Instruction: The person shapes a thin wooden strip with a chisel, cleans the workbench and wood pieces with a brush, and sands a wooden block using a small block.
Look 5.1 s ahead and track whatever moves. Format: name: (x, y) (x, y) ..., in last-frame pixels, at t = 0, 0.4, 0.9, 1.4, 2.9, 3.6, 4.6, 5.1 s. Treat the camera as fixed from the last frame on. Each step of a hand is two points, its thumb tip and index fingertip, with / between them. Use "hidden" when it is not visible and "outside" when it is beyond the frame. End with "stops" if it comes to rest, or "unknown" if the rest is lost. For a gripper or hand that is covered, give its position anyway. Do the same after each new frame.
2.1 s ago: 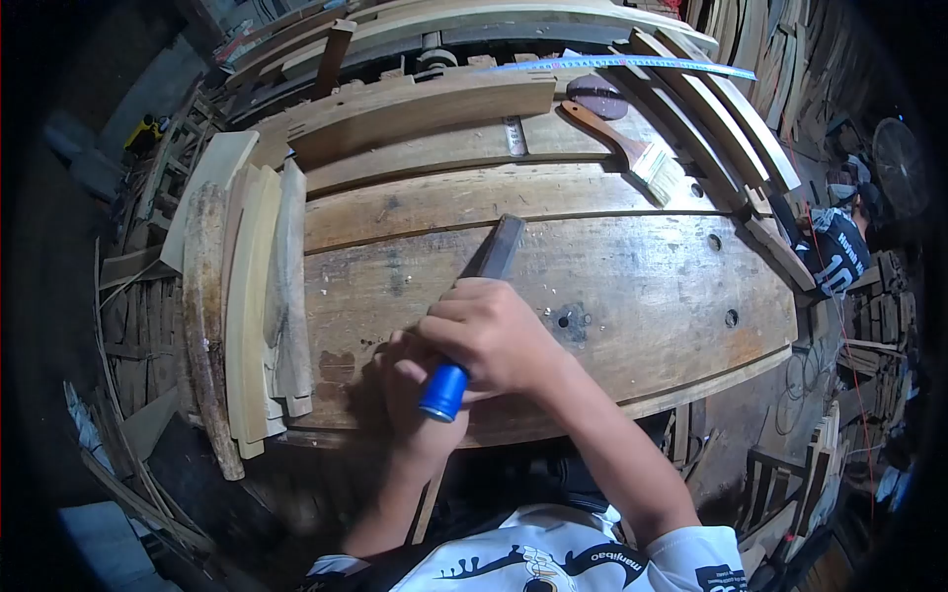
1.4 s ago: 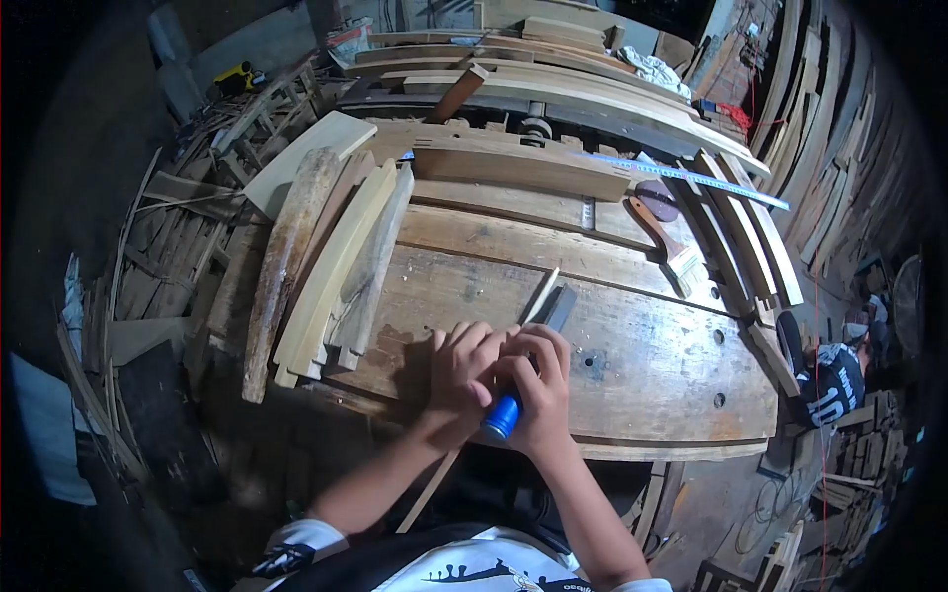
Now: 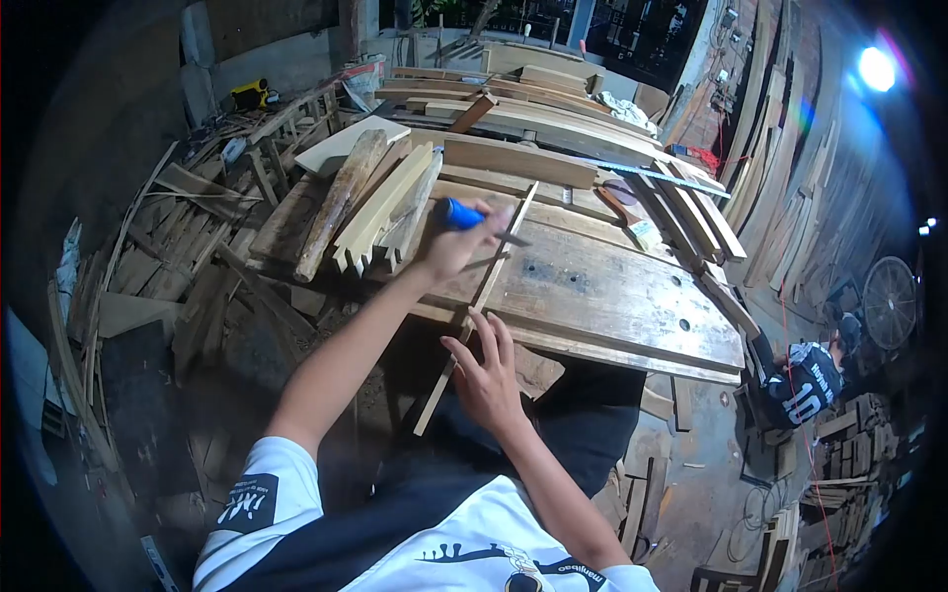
blue-handled chisel: (483, 226) (464, 193) (533, 159) (579, 158) (608, 184) (605, 240) (591, 258) (595, 259)
thin wooden strip: (480, 303) (623, 306) (679, 302) (653, 309) (666, 327) (651, 315) stops
left hand: (502, 215)/(500, 224) (476, 175)/(476, 185) (570, 126)/(552, 144) (614, 140)/(599, 155) (643, 188)/(627, 192) (633, 261)/(634, 247) (621, 284)/(617, 275) (627, 287)/(617, 282)
right hand: (465, 367)/(455, 343) (673, 330)/(647, 321) (760, 336)/(752, 337) (732, 336)/(725, 345) (735, 347)/(727, 352) (731, 345)/(725, 348) stops

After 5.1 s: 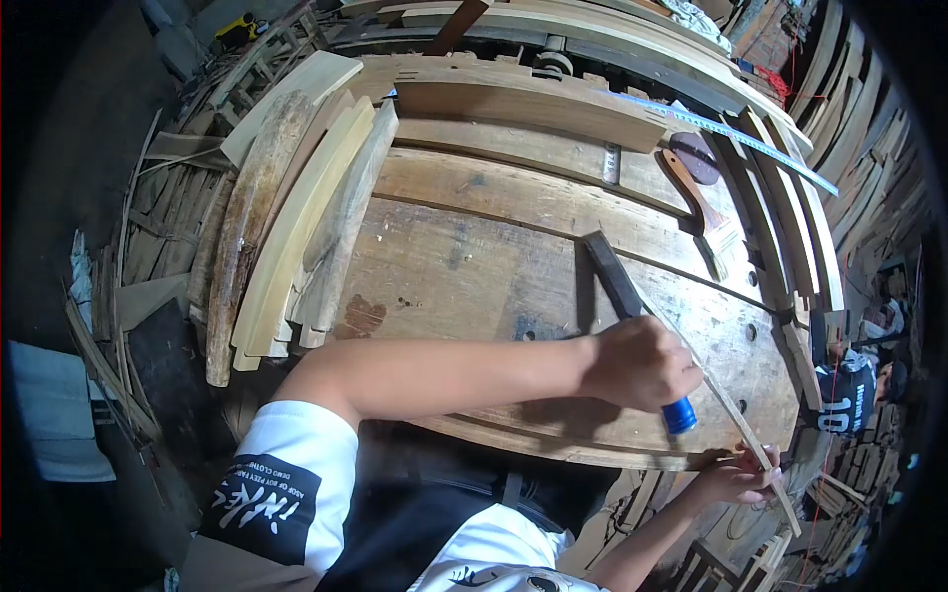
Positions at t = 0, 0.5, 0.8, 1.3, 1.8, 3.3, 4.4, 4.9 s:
blue-handled chisel: (640, 326) (647, 335) (648, 341) (648, 339) (647, 355) (642, 328) (641, 332) (685, 251)
thin wooden strip: (708, 374) (713, 375) (714, 374) (713, 371) (709, 371) (714, 373) (715, 382) (728, 392)
left hand: (677, 390)/(663, 385) (680, 395)/(664, 385) (684, 404)/(670, 394) (683, 402)/(668, 393) (675, 413)/(662, 405) (671, 386)/(662, 381) (655, 396)/(654, 385) (738, 276)/(702, 259)

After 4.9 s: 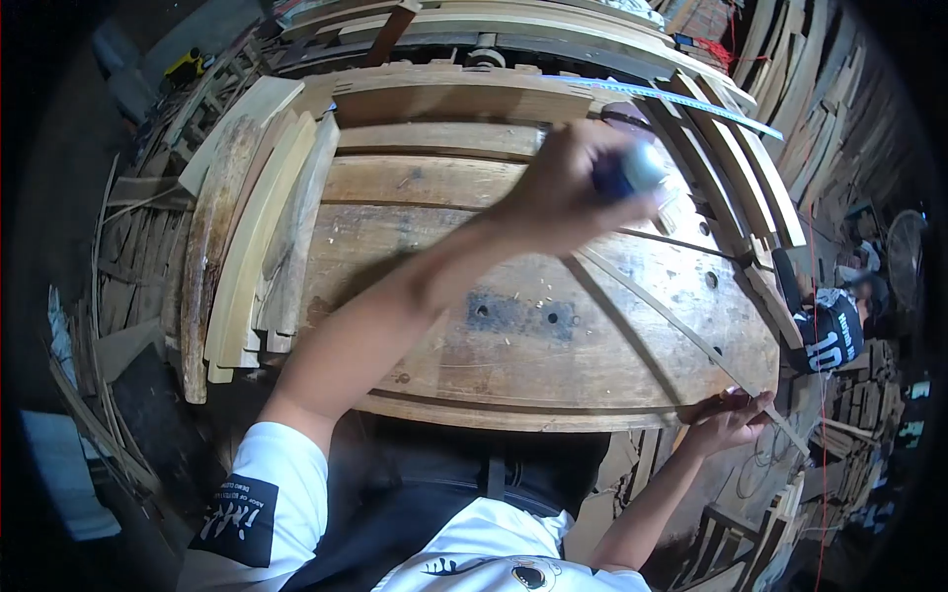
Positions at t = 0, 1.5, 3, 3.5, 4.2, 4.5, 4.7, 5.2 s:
blue-handled chisel: (607, 192) (492, 129) (499, 122) stops
thin wooden strip: (699, 342) (692, 334) (663, 117) (514, 80) (501, 111) stops
pale wooden block with tenon ends: (258, 237) (258, 237) (261, 210) (260, 207) (265, 198) (256, 204) (297, 232) (542, 242)
wooden-handled paintbrush: (656, 207) (656, 207) (656, 207) (656, 207) (656, 207) (663, 178) (670, 192) (816, 213)
left hand: (665, 205)/(627, 198) (523, 115)/(502, 126) (257, 259)/(233, 233) (252, 260)/(226, 237) (247, 259)/(229, 245) (232, 284)/(218, 272) (263, 324)/(241, 301) (546, 265)/(541, 226)
right hand: (771, 393)/(758, 394) (770, 392)/(755, 391) (741, 140)/(718, 147) (595, 80)/(587, 95) (606, 153)/(628, 141) (620, 155)/(632, 145) (623, 167)/(631, 165) (681, 142)/(687, 132)

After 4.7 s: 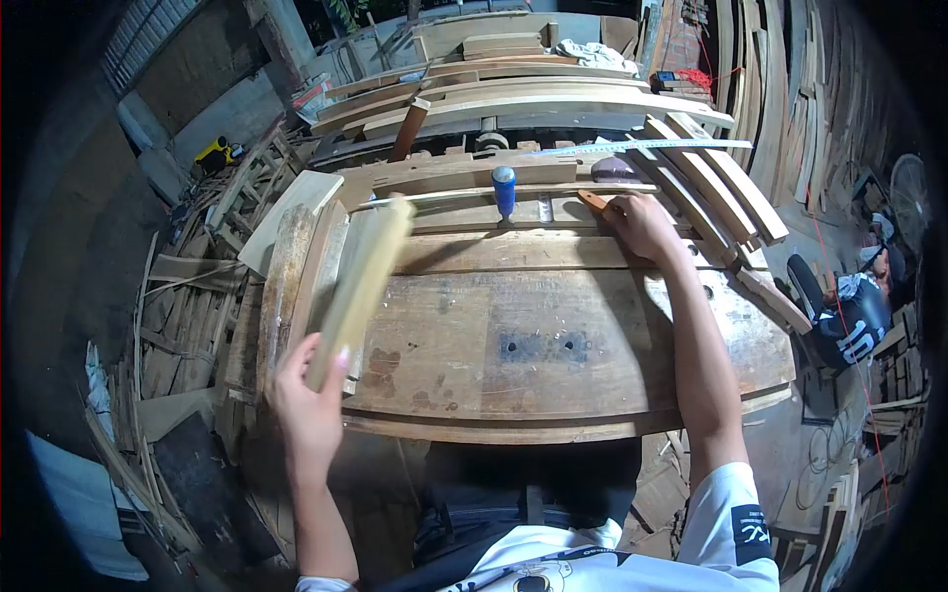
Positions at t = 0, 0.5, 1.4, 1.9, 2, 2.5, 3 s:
pale wooden block with tenon ends: (361, 293) (550, 285) (573, 247) (565, 226) (565, 215) (556, 207) (557, 199)
wooden-handled paintbrush: (615, 221) (648, 195) (691, 209) (632, 252) (648, 242) (579, 260) (634, 205)
left hand: (340, 357)/(320, 342) (553, 300)/(546, 272) (557, 263)/(543, 240) (552, 242)/(535, 222) (550, 234)/(532, 214) (541, 229)/(523, 207) (541, 221)/(519, 201)
right hand: (610, 215)/(616, 212) (641, 182)/(646, 172) (686, 181)/(695, 192) (655, 239)/(653, 240) (672, 230)/(672, 228) (602, 235)/(602, 248) (646, 193)/(652, 199)

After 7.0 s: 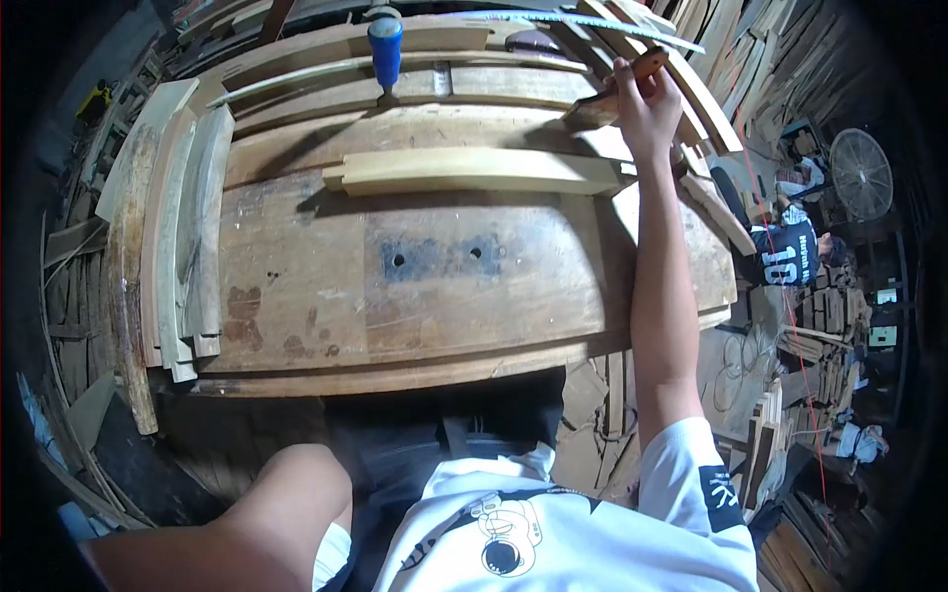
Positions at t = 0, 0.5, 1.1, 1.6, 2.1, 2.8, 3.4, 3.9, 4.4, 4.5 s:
pale wooden block with tenon ends: (478, 170) (478, 170) (478, 170) (485, 174) (487, 179) (475, 189) (461, 176) (456, 148) (442, 138) (443, 137)
wooden-handled paintbrush: hidden hidden (623, 78) (622, 112) (619, 122) (539, 110) (584, 113) (654, 108) (621, 100) (612, 98)

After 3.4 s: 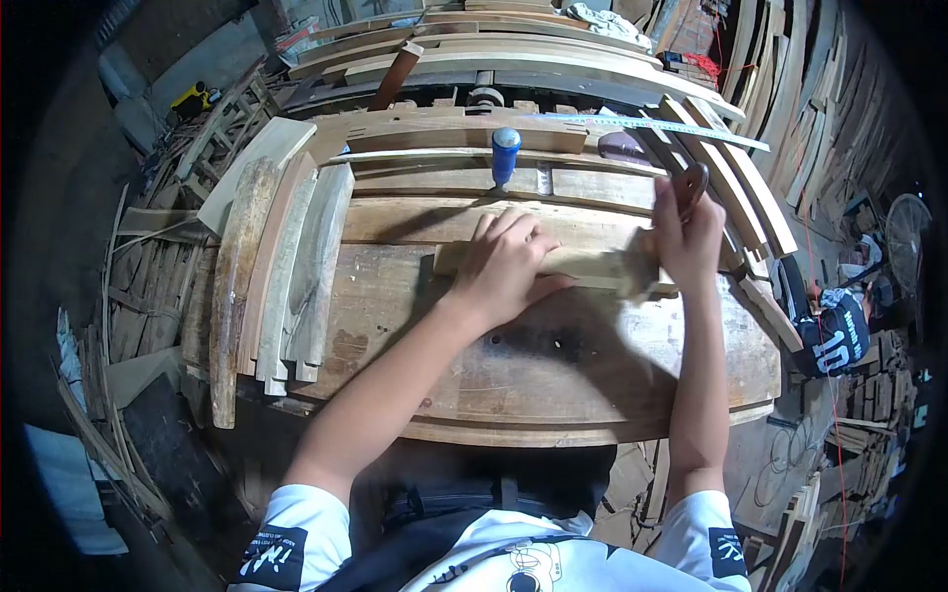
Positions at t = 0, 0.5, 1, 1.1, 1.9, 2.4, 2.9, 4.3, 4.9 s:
pale wooden block with tenon ends: (551, 268) (549, 242) (538, 231) (539, 230) (531, 224) stops
wooden-handled paintbrush: (661, 232) (718, 223) (691, 217) (684, 216) (651, 224) (635, 204) (611, 221) (628, 234) (640, 238)
left hand: (564, 283)/(551, 249) (545, 260)/(536, 229) (534, 251)/(520, 217) (535, 252)/(521, 218) (530, 248)/(521, 210) stops
right hand: (662, 180)/(668, 204) (716, 174)/(733, 200) (682, 178)/(695, 204) (682, 177)/(692, 205) (647, 186)/(657, 204) (683, 168)/(659, 188) (653, 187)/(640, 189) (649, 199)/(656, 216) (649, 210)/(658, 225)

